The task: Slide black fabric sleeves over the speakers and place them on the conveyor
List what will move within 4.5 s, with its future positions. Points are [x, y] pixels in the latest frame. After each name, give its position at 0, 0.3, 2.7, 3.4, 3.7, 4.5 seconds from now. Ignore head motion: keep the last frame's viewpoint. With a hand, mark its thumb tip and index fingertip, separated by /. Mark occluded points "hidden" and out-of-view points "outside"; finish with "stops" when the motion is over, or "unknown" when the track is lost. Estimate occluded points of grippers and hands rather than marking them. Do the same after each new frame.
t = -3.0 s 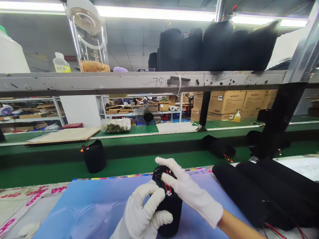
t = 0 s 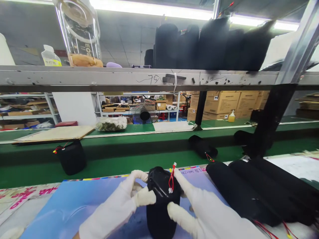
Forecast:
black fabric-covered speaker with red wires: [162, 203] [165, 204] [172, 198] stops
left hand: [153, 189]/[149, 184] [152, 192]/[146, 195] unknown
right hand: [173, 207]/[166, 176] [173, 192]/[165, 166] unknown

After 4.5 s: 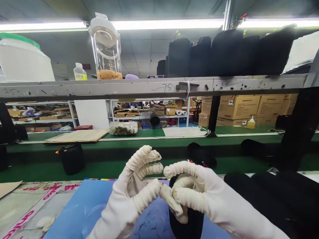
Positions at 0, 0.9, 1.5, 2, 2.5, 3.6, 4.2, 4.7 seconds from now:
black fabric-covered speaker with red wires: [187, 216] [187, 216] [187, 216] [187, 216] [187, 216] [187, 216] [187, 216] [182, 211]
small crumpled white cloth: [173, 201] [163, 182] [159, 186] [154, 180] [160, 182] [148, 174] hidden hidden
left hand: [160, 180]/[147, 149] [149, 170]/[140, 151] [148, 171]/[138, 156] [151, 172]/[143, 159] [156, 175]/[147, 161] [140, 166]/[136, 153] [161, 189]/[164, 177] [179, 210]/[175, 212]
right hand: [171, 192]/[165, 177] [153, 189]/[152, 171] [152, 191]/[147, 178] [151, 194]/[149, 178] [145, 195]/[146, 187] [142, 230]/[143, 173] [211, 201]/[205, 190] [198, 184]/[184, 174]

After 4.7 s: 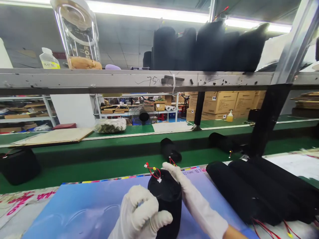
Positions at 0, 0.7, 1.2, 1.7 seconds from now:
black fabric-covered speaker with red wires: [166, 204] [172, 200] [169, 207] [174, 208]
left hand: [163, 206]/[158, 209] [172, 207]/[171, 201] [163, 221]/[168, 210] [171, 226]/[175, 224]
right hand: [182, 177]/[170, 168] [180, 210]/[178, 203] [179, 229]/[182, 207] [184, 230]/[185, 221]

